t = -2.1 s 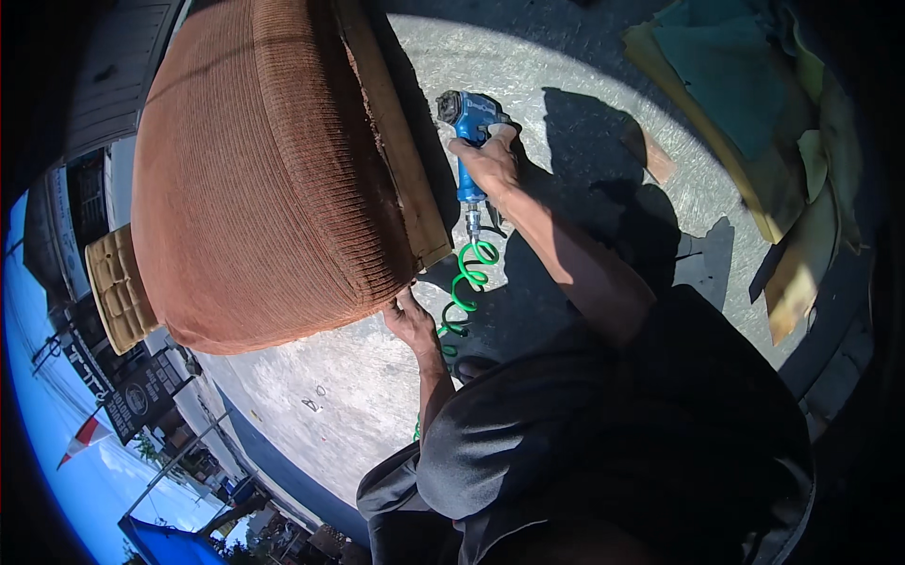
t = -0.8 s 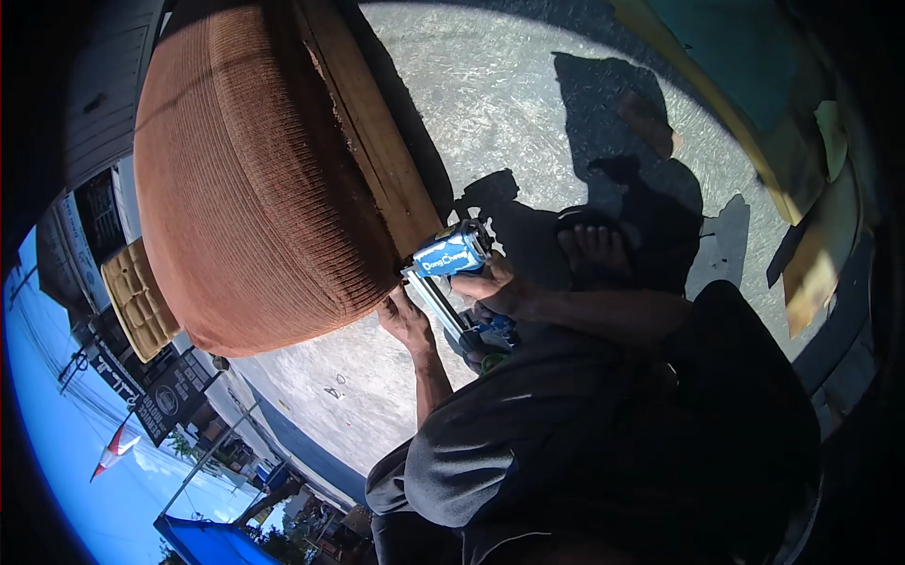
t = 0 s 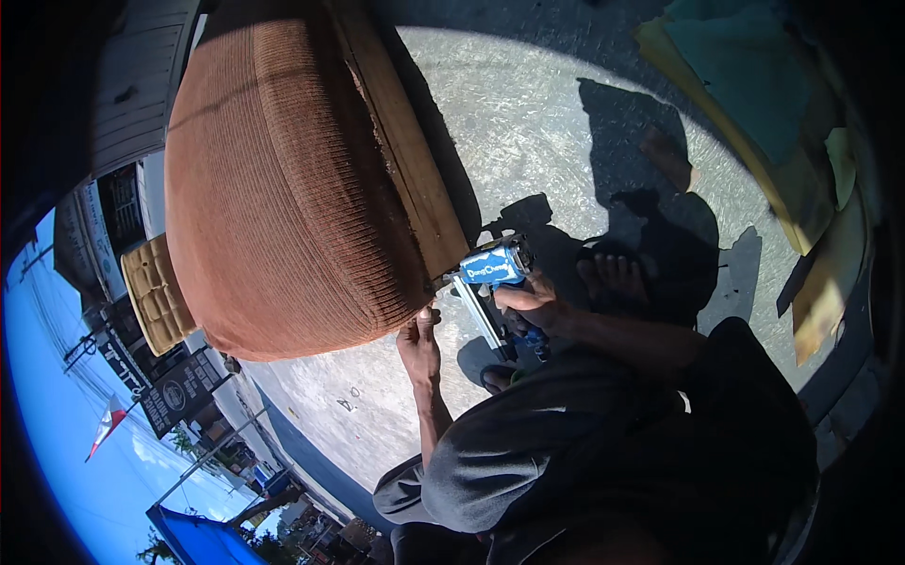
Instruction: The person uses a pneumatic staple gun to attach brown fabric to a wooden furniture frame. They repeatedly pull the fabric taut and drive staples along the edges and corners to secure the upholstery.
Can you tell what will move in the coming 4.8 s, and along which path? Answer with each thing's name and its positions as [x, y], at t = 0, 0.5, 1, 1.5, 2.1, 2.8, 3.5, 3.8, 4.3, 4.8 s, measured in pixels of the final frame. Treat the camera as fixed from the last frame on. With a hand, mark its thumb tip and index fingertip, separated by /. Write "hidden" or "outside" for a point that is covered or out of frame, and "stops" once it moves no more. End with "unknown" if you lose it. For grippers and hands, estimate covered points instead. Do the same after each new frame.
blue pneumatic staple gun: [495, 285] [532, 234] [540, 184] [132, 413] [199, 392] [198, 364] [222, 374] [230, 397] [330, 384] [326, 370]
brown ribbed upholstery fabric: [290, 191] [257, 191] [258, 222] [160, 335] [186, 307] [188, 308] [183, 300] [179, 288] [192, 292] [222, 288]
green coiled air hose: [515, 377] [535, 353] [478, 377] [237, 503] [245, 457] [241, 431] [262, 431] [271, 421] [338, 468] [347, 434]
left hand: [424, 311]/[430, 309] [269, 226]/[243, 209] [248, 343]/[254, 332] [273, 377]/[284, 370] [237, 332]/[245, 332] [228, 344]/[243, 337] [250, 332]/[257, 323] [247, 329]/[253, 319] [253, 322]/[260, 322] [242, 321]/[247, 317]
right hand: [492, 294]/[489, 295] [531, 266]/[541, 222] [535, 180]/[531, 165] [131, 403]/[135, 382] [205, 399]/[211, 395] [204, 367]/[209, 364] [224, 378]/[229, 378] [231, 396]/[238, 398] [323, 392]/[339, 392] [299, 352]/[310, 350]

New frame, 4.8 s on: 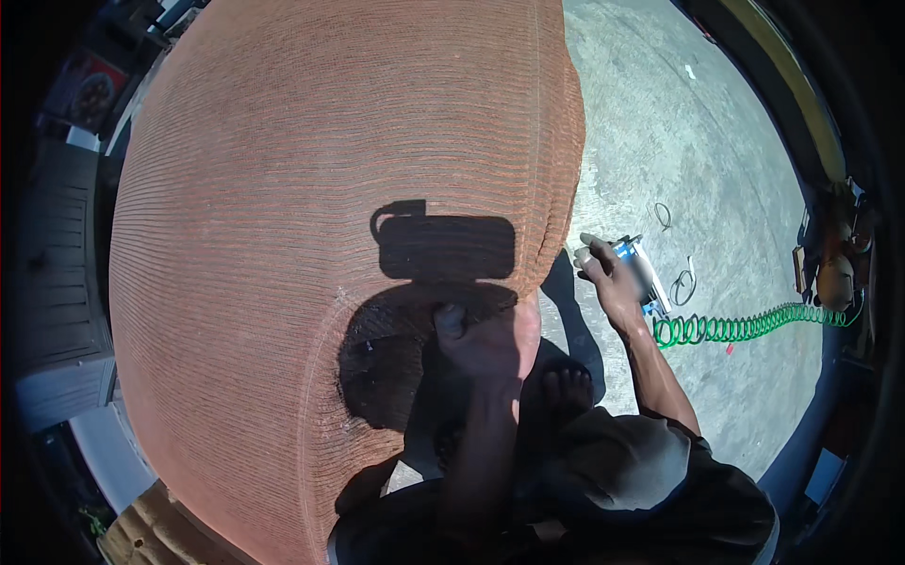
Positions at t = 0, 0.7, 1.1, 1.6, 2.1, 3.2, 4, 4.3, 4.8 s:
brown ribbed upholstery fabric: [332, 247] [335, 245] [329, 208] [339, 201] [342, 180] [327, 239] [326, 215] [314, 192] [305, 191]
left hand: [454, 302]/[459, 256] [471, 317]/[464, 280] [452, 321]/[447, 300] [472, 320]/[460, 302] [433, 324]/[421, 306] [436, 325]/[424, 310] [434, 326]/[425, 314] [436, 292]/[418, 276] [438, 284]/[421, 276]
right hand: [593, 263]/[594, 239] [538, 248]/[518, 243] [516, 255]/[502, 259] [503, 265]/[496, 272] [503, 266]/[504, 271] [534, 197]/[495, 212] [521, 215]/[494, 243] [574, 249]/[587, 239] [611, 288]/[629, 272]

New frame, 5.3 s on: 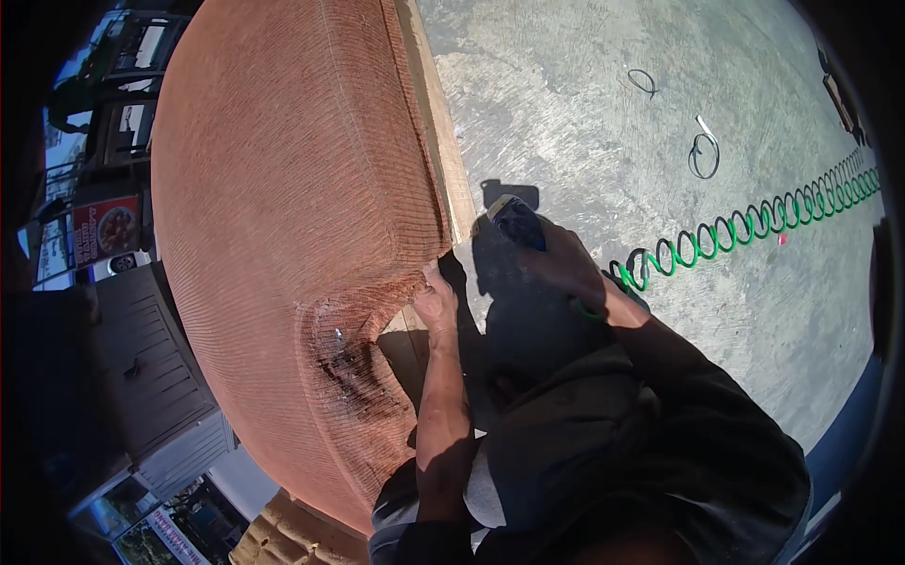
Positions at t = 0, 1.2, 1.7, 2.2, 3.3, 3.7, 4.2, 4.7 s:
blue pneumatic staple gun: [534, 243] [574, 188] stops
brown ribbed upholstery fabric: [290, 247] [240, 167] [229, 151] [255, 117] [253, 96] [270, 76] [281, 135] [301, 281]
green coiled air hose: [742, 229] [758, 193] stops
left hand: [427, 261]/[428, 262] [276, 180]/[263, 186] [226, 124]/[221, 134] [156, 148]/[158, 157] [264, 74]/[255, 47] [370, 155]/[386, 93] [454, 276]/[454, 230] [357, 304]/[364, 283]
right hand: [523, 252]/[520, 235] [399, 62]/[390, 72] [348, 77]/[369, 81] [364, 66]/[390, 72] [436, 131]/[437, 122] [429, 97]/[412, 116] [431, 122]/[418, 146] [449, 221]/[436, 222]

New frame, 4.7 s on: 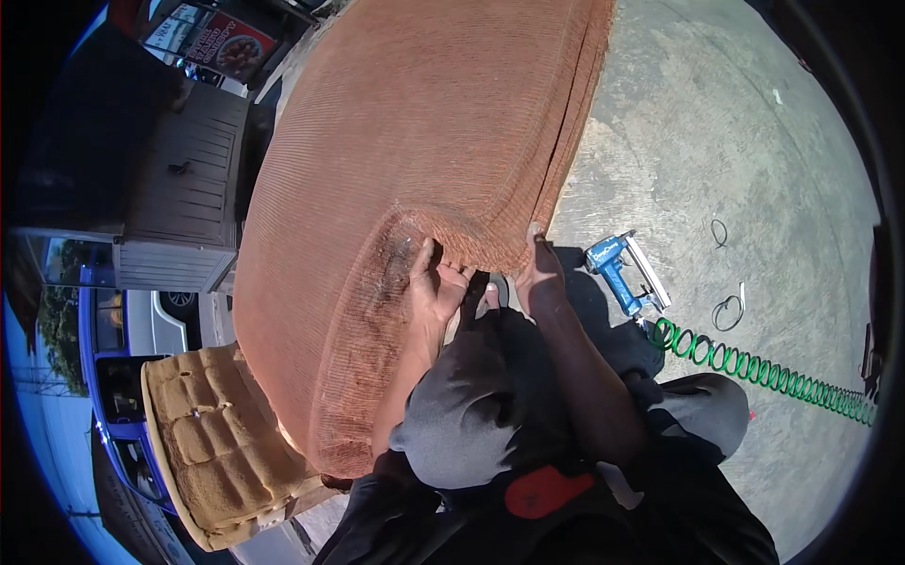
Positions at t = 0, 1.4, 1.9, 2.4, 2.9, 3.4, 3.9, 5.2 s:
blue pneumatic staple gun: [622, 274] [622, 274] [622, 274] [622, 274] [622, 274] [631, 274] [524, 303] [559, 287]
brown ribbed upholstery fabric: [403, 198] [408, 226] [394, 212] [399, 186] [397, 192] [393, 211] [397, 207] [381, 239]
green coiled air hose: [756, 370] [756, 370] [756, 370] [756, 370] [756, 370] [739, 358] [693, 363] [675, 327]
left hand: [431, 241]/[444, 232] [476, 250]/[488, 252] [466, 262]/[469, 267] [417, 212]/[400, 161] [418, 210]/[412, 171] [423, 205]/[414, 166] [425, 204]/[416, 166] [462, 325]/[443, 302]
right hand: [533, 231]/[521, 226] [476, 255]/[478, 253] [472, 234]/[479, 233] [461, 237]/[464, 222] [492, 268]/[500, 265] [632, 314]/[644, 279] [523, 320]/[527, 293] [549, 299]/[541, 271]

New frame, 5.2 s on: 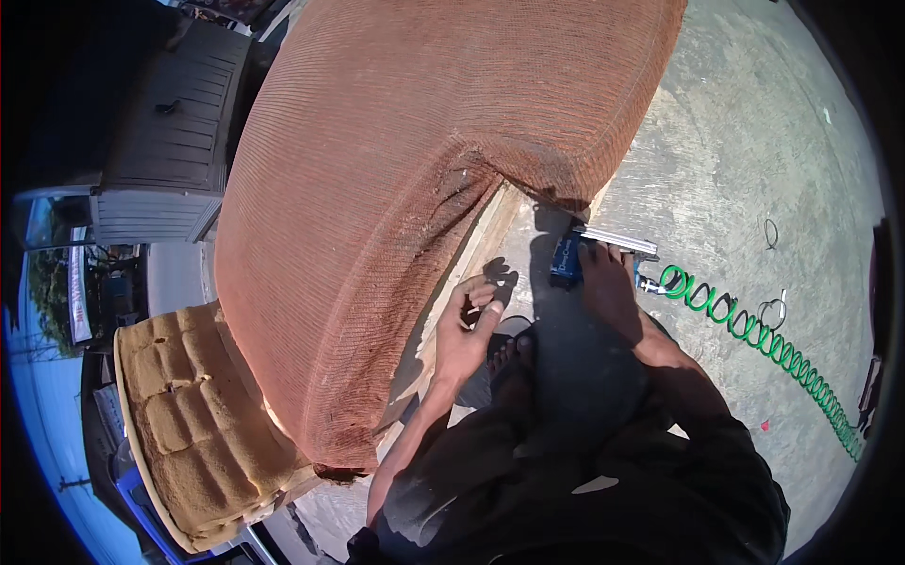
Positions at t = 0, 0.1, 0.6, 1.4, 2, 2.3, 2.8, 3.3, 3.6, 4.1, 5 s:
blue pneumatic staple gun: [597, 260] [603, 280] [603, 280] [603, 280] [603, 280] [603, 280] [603, 280] [557, 265] [521, 254] [510, 258] [521, 255]
brown ribbed upholstery fabric: [403, 177] [403, 177] [403, 198] [392, 166] [407, 146] [402, 157] [406, 162] [398, 156] [403, 154] [400, 155] [398, 166]
green coiled air hose: [764, 339] [751, 345] [751, 345] [751, 345] [751, 345] [751, 345] [751, 345] [759, 345] [746, 334] [736, 368] [733, 412]
left hand: [498, 298]/[473, 266] [417, 325]/[428, 311] [444, 328]/[457, 338] [415, 225]/[383, 175] [457, 268]/[474, 224] [459, 289]/[475, 256] [468, 287]/[481, 252] [468, 274]/[481, 237] [471, 281]/[483, 243] [467, 284]/[480, 252] [473, 288]/[486, 261]
right hand: [590, 273]/[585, 241] [516, 280]/[512, 250] [477, 231]/[454, 243] [475, 235]/[445, 230] [481, 240]/[487, 251] [332, 194]/[314, 151] [507, 272]/[497, 241] [563, 283]/[569, 261] [520, 254]/[520, 256] [510, 263]/[510, 263] [516, 279]/[524, 259]

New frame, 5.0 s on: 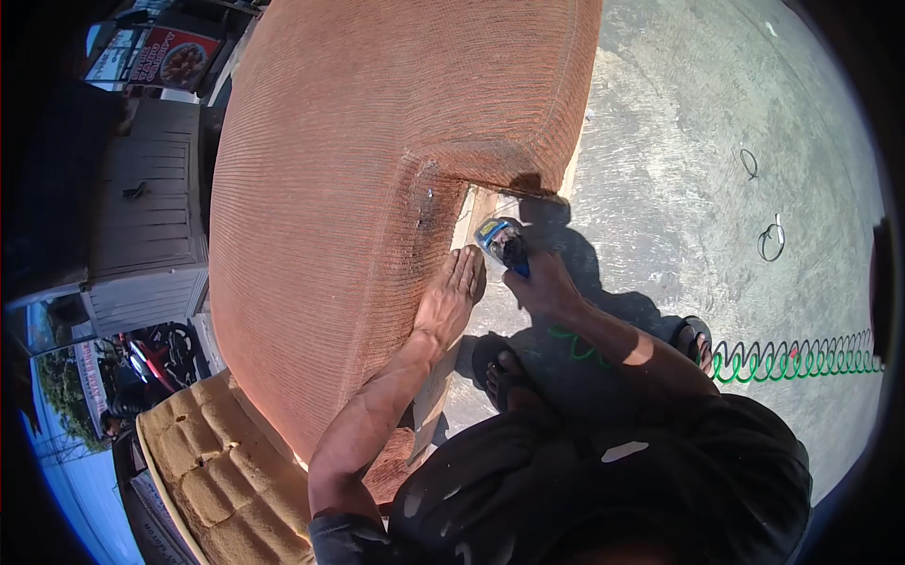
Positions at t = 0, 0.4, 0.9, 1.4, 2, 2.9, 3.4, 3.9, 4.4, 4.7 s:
blue pneumatic staple gun: [509, 251] [567, 252] [493, 348] stops
brown ribbed upholstery fabric: [368, 191] [376, 225] [342, 273] [321, 329] [291, 365] [291, 365] [291, 365] [291, 308] [306, 300] [314, 315]
green coiled air hose: [756, 364] [752, 309] [609, 441] stops
left hand: [469, 294]/[477, 264] [467, 420]/[471, 408] [400, 461]/[402, 435] [434, 430]/[429, 419] [367, 533]/[367, 520] [232, 494]/[233, 480] [147, 527]/[143, 515] [175, 298]/[169, 282] [234, 300]/[218, 256] [355, 364]/[339, 314]
right hand: [510, 276]/[514, 254] [539, 287]/[543, 259] [271, 295]/[254, 249] [367, 473]/[329, 448] [353, 264]/[336, 216] [398, 243]/[410, 206] [414, 329]/[409, 309] [430, 327]/[419, 316] [416, 352]/[414, 353] [406, 345]/[409, 342]

